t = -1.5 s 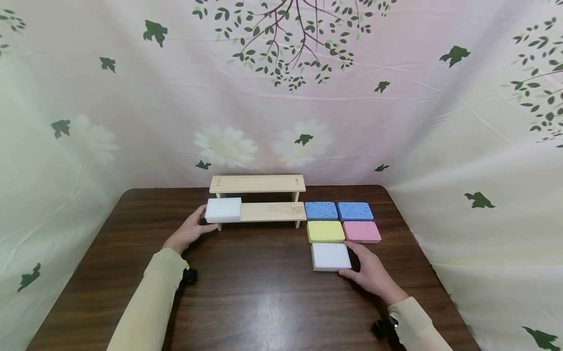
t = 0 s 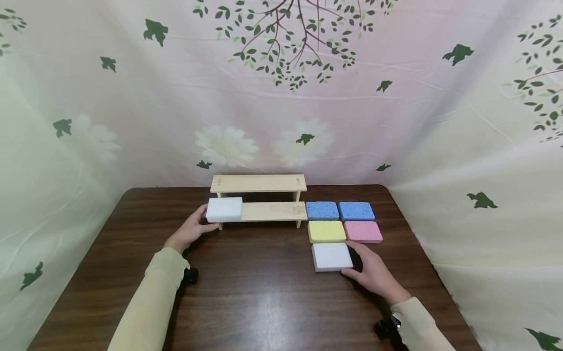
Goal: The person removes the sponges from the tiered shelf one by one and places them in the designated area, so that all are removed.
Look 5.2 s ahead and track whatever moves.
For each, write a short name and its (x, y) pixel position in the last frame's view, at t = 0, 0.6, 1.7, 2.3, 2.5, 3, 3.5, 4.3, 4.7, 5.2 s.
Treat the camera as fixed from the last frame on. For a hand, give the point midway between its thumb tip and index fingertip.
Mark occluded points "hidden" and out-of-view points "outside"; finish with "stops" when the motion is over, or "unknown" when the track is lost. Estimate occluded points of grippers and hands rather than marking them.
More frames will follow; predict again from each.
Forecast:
right hand: (349, 258) (349, 256) (292, 229) (271, 219) (265, 217) (252, 212) (245, 211) (239, 209) stops

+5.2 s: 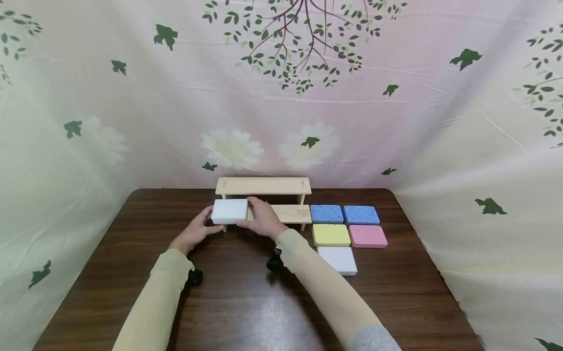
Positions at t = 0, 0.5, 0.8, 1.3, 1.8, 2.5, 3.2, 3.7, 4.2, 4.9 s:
white rectangular sponge: (230, 211) (232, 211) (234, 211) (240, 211) (247, 212) (254, 214) (262, 214) (269, 215) (276, 215) (285, 219)
right hand: (244, 211) (246, 211) (248, 212) (255, 212) (262, 213) (269, 216) (277, 215) (285, 217) (292, 218) (301, 221)

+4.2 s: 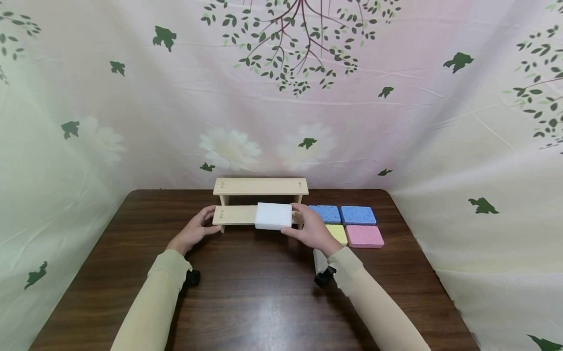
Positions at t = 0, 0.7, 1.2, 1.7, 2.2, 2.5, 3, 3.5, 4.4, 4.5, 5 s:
white rectangular sponge: (274, 215) (282, 219) (292, 226) (297, 230) (301, 235) (306, 236) (313, 237) (322, 238) (339, 236) (341, 236) (351, 240)
right hand: (289, 218) (298, 221) (308, 227) (312, 231) (317, 236) (321, 238) (328, 239) (338, 239) (355, 240) (357, 240) (367, 243)

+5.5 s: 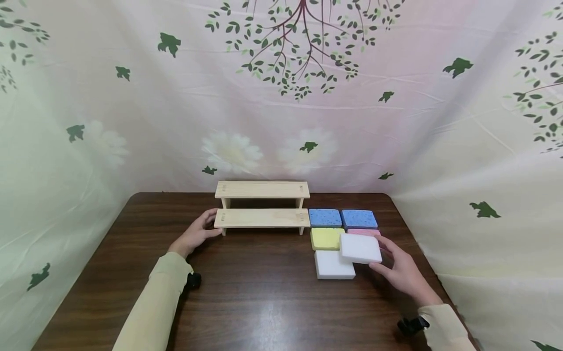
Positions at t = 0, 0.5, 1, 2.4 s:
white rectangular sponge: (360, 248) (369, 251) (377, 255) (374, 264)
right hand: (379, 252) (387, 254) (394, 259) (391, 268)

